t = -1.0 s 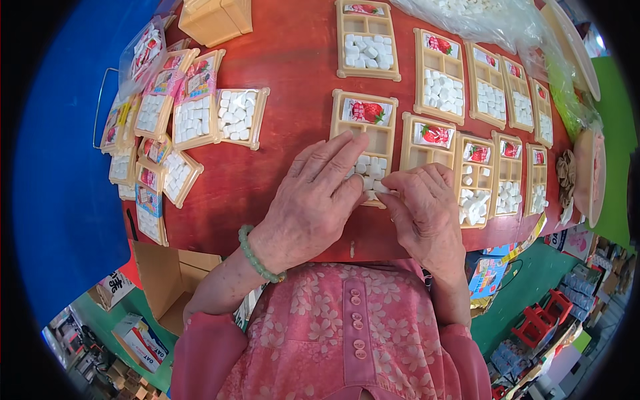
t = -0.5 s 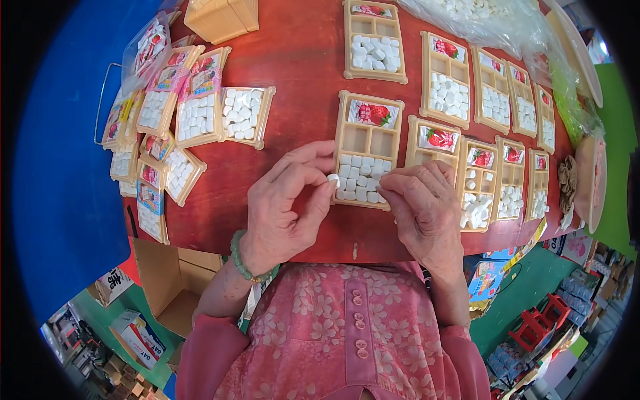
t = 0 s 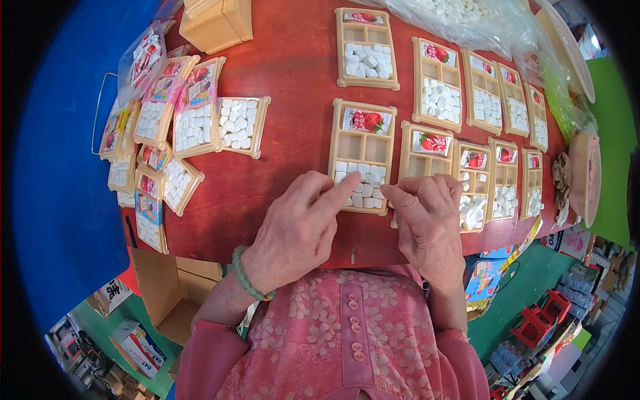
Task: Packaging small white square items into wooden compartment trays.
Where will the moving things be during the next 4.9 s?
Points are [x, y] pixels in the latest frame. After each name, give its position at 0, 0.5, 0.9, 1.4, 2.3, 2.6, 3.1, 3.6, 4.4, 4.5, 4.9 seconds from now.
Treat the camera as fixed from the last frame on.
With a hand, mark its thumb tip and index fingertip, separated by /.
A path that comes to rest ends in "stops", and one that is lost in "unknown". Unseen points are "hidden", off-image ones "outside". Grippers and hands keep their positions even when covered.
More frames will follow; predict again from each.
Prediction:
small white square candy: hidden hidden hidden hidden hidden hidden [392, 191] [389, 187] [383, 182] [376, 183] [378, 185]
left hand: [326, 210]/[354, 180] [333, 209]/[357, 176] [336, 208]/[360, 176] [336, 206]/[357, 176] [334, 210]/[357, 175] [335, 208]/[356, 175] [336, 205]/[355, 178] [343, 206]/[351, 190] [341, 214]/[360, 189] stops
right hand: [399, 208]/[389, 191] [397, 222]/[377, 194] [398, 211]/[377, 177] [399, 214]/[379, 186] [402, 210]/[388, 185] [402, 212]/[384, 185] [394, 198]/[397, 188] [389, 193]/[388, 183] [390, 188]/[389, 175] [385, 186]/[383, 174] [387, 185]/[387, 180]

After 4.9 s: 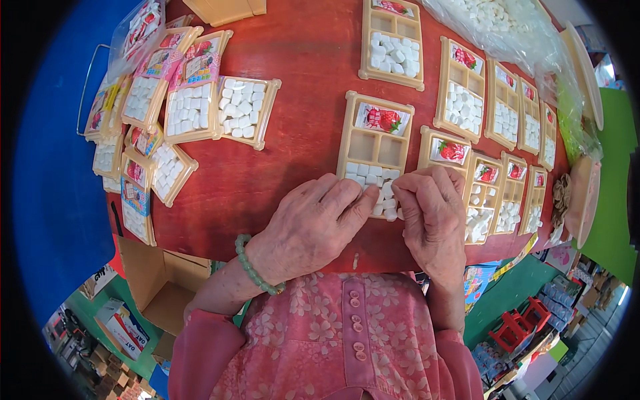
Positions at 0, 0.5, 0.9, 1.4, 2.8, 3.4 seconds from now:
left hand: [352, 215]/[372, 189] [356, 218]/[375, 201] [359, 215]/[376, 196] [360, 212]/[374, 190] [360, 213]/[374, 192] [359, 206]/[378, 179]

